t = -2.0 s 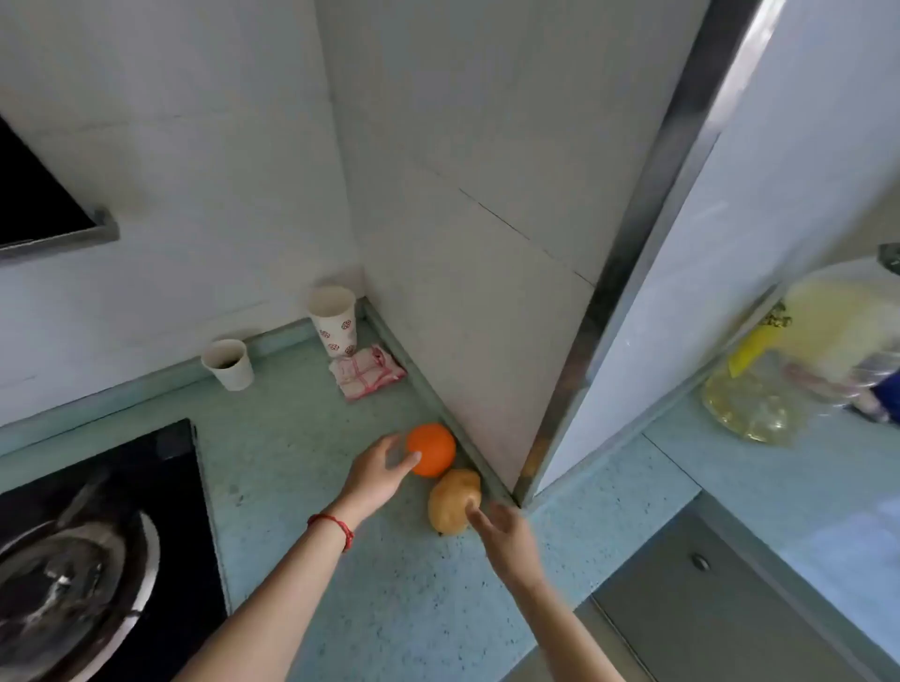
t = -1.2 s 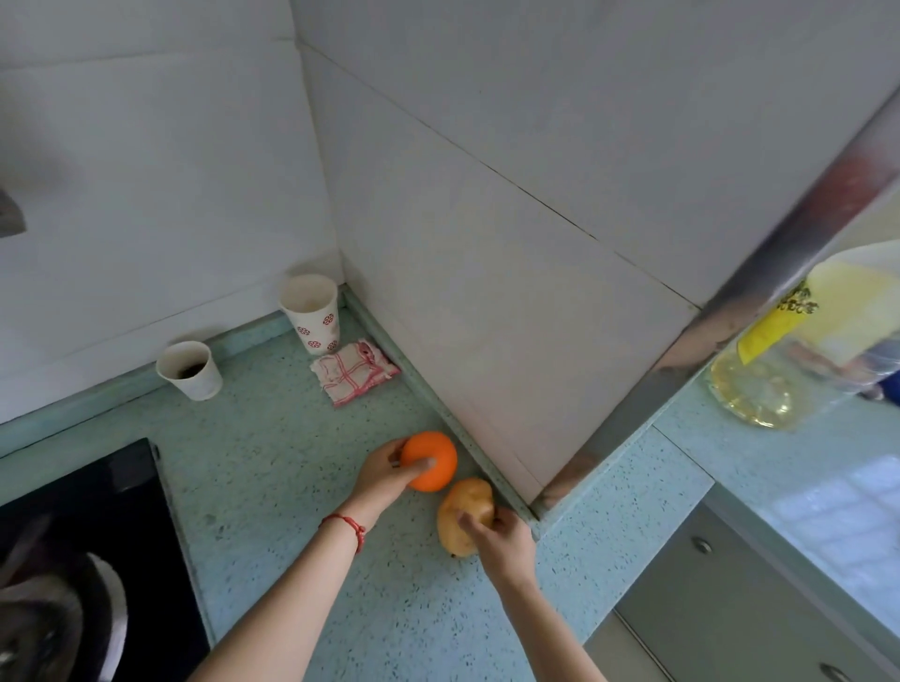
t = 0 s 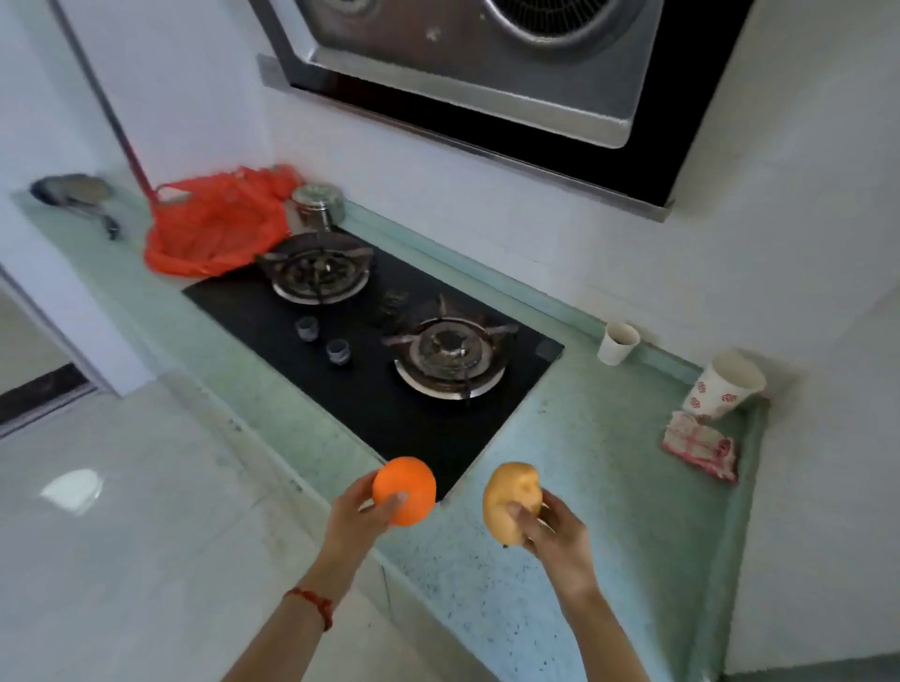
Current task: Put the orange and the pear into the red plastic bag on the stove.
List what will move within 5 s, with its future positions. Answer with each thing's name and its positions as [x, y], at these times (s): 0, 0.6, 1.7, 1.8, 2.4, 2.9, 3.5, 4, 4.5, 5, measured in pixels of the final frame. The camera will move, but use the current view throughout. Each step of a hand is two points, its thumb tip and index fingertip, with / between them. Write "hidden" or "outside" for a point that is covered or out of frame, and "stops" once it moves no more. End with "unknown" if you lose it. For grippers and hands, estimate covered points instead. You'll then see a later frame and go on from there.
orange: [404, 491] [12, 671] outside outside outside outside outside [50, 226] [147, 218] [216, 210]
brownish-yellow pear: [512, 502] [195, 581] outside outside outside outside [61, 258] [88, 254] [176, 234] [241, 229]
left hand: [406, 492]/[393, 474] [1, 677]/outside outside outside outside outside outside [17, 205]/[61, 222] [133, 204]/[148, 209] [206, 196]/[217, 201]
right hand: [504, 507]/[520, 486] [180, 601]/[209, 558] outside outside outside outside [43, 250]/[70, 252] [73, 246]/[93, 249] [160, 222]/[185, 231] [226, 214]/[248, 229]

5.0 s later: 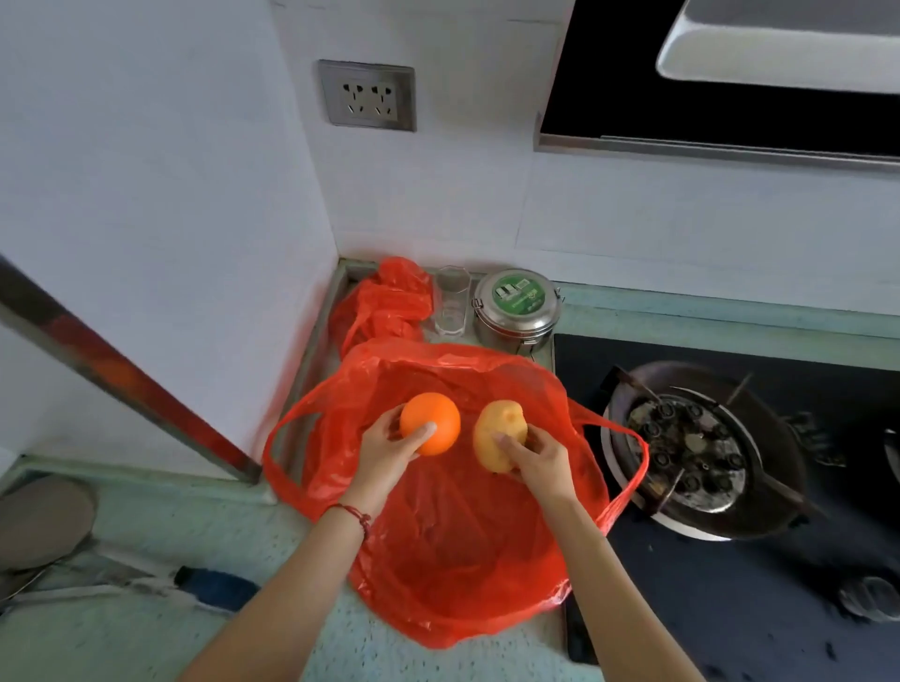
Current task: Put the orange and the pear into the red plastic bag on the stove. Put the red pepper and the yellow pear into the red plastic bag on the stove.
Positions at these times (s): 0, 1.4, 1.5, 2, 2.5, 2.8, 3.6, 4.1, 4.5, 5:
orange: [430, 423] [453, 399] [449, 399] [449, 399] [449, 399] [449, 399] hidden hidden hidden hidden
brownish-yellow pear: [499, 435] [505, 408] [502, 410] [502, 410] [502, 410] [502, 410] hidden hidden hidden hidden
left hand: [440, 422]/[417, 404] [455, 413]/[426, 382] [452, 419]/[428, 388] [483, 517]/[479, 466] outside/[661, 634] outside outside outside unknown
right hand: [492, 433]/[511, 428] [503, 420]/[535, 410] [503, 429]/[535, 418] [555, 539]/[594, 514] outside outside unknown

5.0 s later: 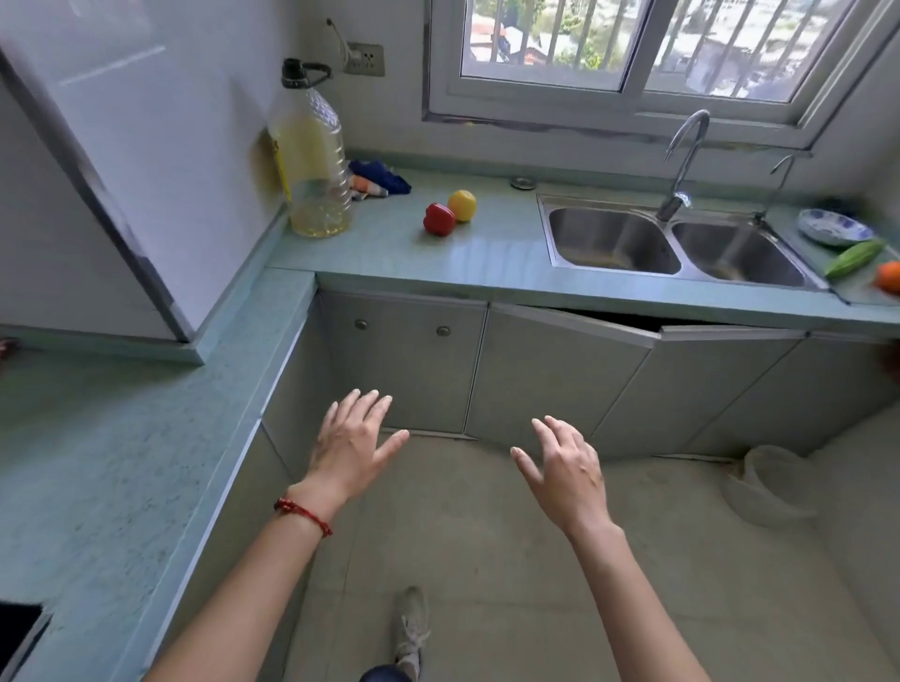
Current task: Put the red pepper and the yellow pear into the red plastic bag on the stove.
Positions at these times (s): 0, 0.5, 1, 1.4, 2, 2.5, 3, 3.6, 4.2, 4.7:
red bell pepper: [439, 219] [439, 219] [439, 219] [439, 219] [440, 216] [438, 212] [417, 205] [377, 255] [349, 359] [401, 550]
round yellow pear: [461, 205] [461, 205] [461, 205] [461, 205] [461, 205] [460, 202] [454, 204] [410, 226] [355, 291] [340, 446]
left hand: [405, 429]/[384, 388] [426, 299]/[414, 278] [453, 226]/[437, 214] [444, 204]/[427, 210] [446, 199]/[437, 218] [443, 197]/[436, 207] [423, 188]/[415, 205] [382, 242]/[372, 252] [355, 345]/[345, 358] [412, 532]/[413, 547]
right hand: [516, 446]/[537, 417] [506, 306]/[522, 295] [510, 232]/[520, 226] [496, 214]/[505, 211] [465, 190]/[480, 193] [455, 195]/[470, 195] [455, 194]/[461, 203] [414, 214]/[412, 223] [359, 278]/[350, 285] [345, 430]/[332, 436]

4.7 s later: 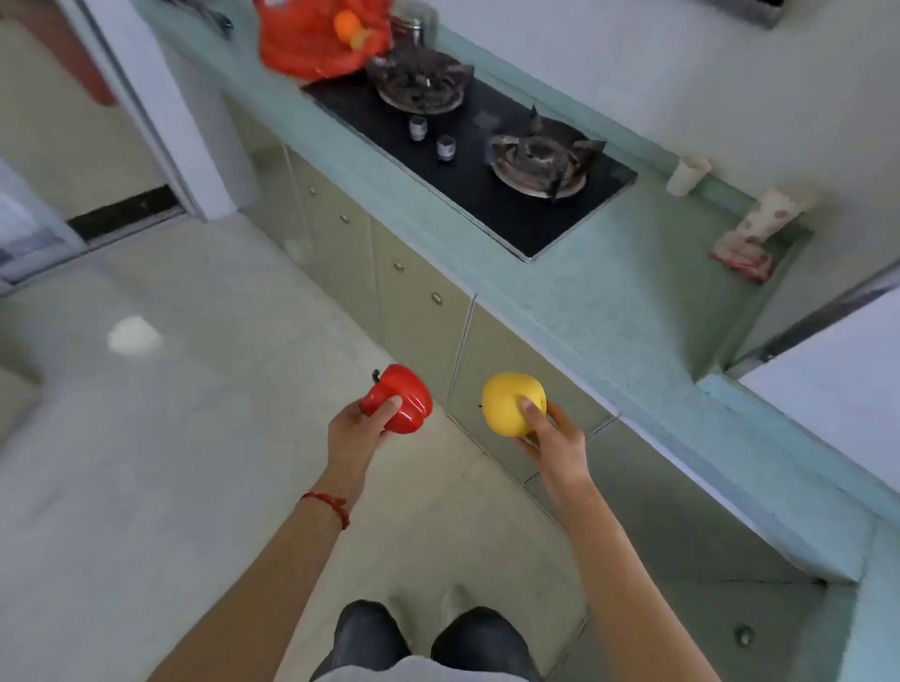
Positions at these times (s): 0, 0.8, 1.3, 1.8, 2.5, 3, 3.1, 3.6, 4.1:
red bell pepper: [399, 398] [210, 392] [77, 301] [21, 209] outside outside outside [63, 20] [164, 26]
round yellow pear: [513, 404] [314, 328] [199, 260] [129, 181] [57, 91] [40, 62] [46, 59] [134, 44] [215, 56]
left hand: [398, 399]/[391, 401] [206, 392]/[204, 403] [71, 299]/[74, 315] [16, 208]/[22, 227] outside outside outside [69, 27]/[74, 32] [171, 34]/[175, 42]
right hand: [519, 402]/[525, 400] [313, 318]/[321, 316] [189, 247]/[206, 250] [120, 166]/[134, 174] [46, 76]/[64, 89] [28, 46]/[56, 64] [35, 42]/[63, 61] [130, 35]/[146, 49] [215, 49]/[234, 71]

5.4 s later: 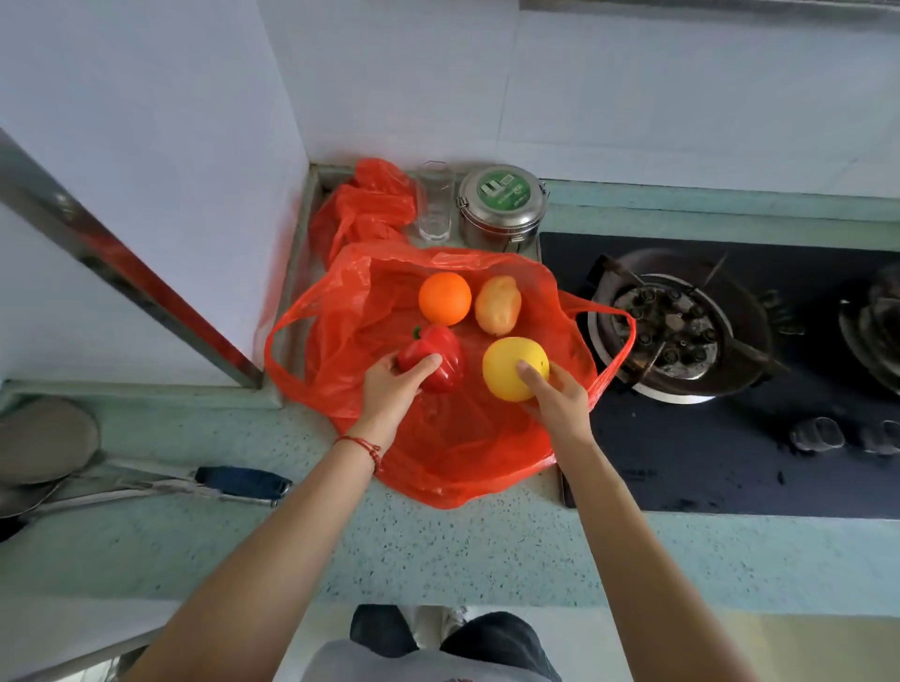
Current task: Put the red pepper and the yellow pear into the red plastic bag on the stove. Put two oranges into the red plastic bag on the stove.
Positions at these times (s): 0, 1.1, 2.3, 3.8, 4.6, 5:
red bell pepper: [432, 357] [457, 339] [456, 373] hidden hidden hidden
round yellow pear: [515, 368] [516, 354] [517, 389] hidden hidden hidden
left hand: [437, 356]/[427, 353] [472, 339]/[445, 334] [613, 613]/[615, 535] outside unknown
right hand: [518, 361]/[531, 358] [515, 345]/[550, 343] outside unknown

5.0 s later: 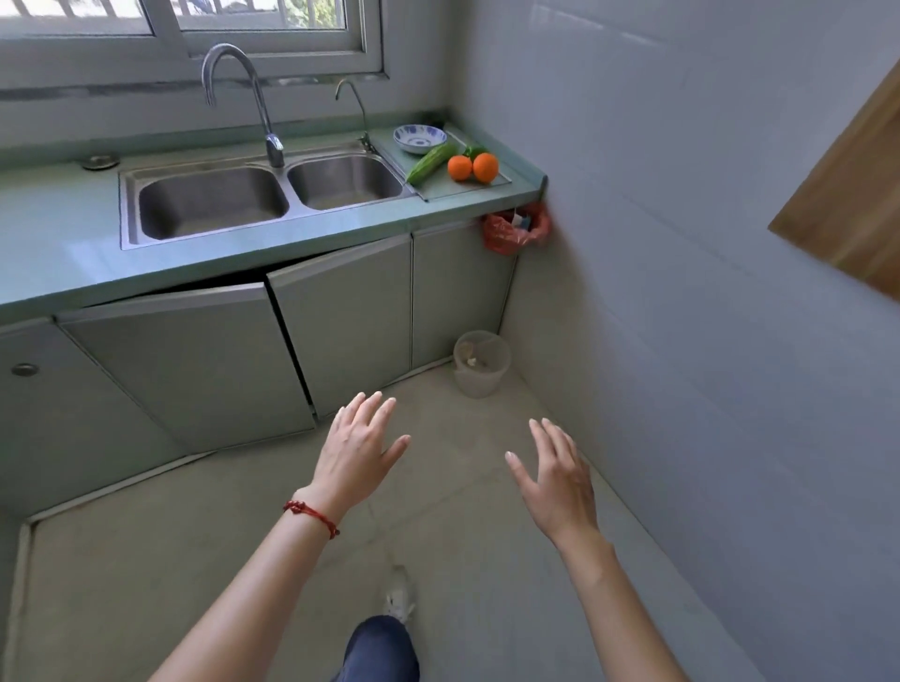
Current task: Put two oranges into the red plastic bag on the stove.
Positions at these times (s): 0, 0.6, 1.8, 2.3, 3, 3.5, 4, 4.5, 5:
orange: [460, 167] [460, 167] [460, 167] [461, 165] [456, 162] [444, 166] [407, 188] [366, 254] [383, 351]
orange: [485, 167] [485, 167] [485, 167] [484, 165] [487, 170] [484, 167] [441, 178] [384, 223] [349, 303]
left hand: [408, 435]/[388, 404] [423, 253]/[412, 232] [462, 154]/[454, 147] [467, 163]/[461, 149] [465, 158]/[451, 148] [456, 155]/[435, 154] [420, 171]/[395, 178] [380, 222]/[350, 250] [391, 302]/[367, 360]
right hand: [512, 453]/[532, 421] [484, 260]/[502, 261] [486, 160]/[499, 153] [477, 155]/[496, 148] [479, 159]/[496, 155] [482, 154]/[489, 153] [445, 166]/[441, 163] [393, 209]/[378, 205] [365, 285]/[334, 286]

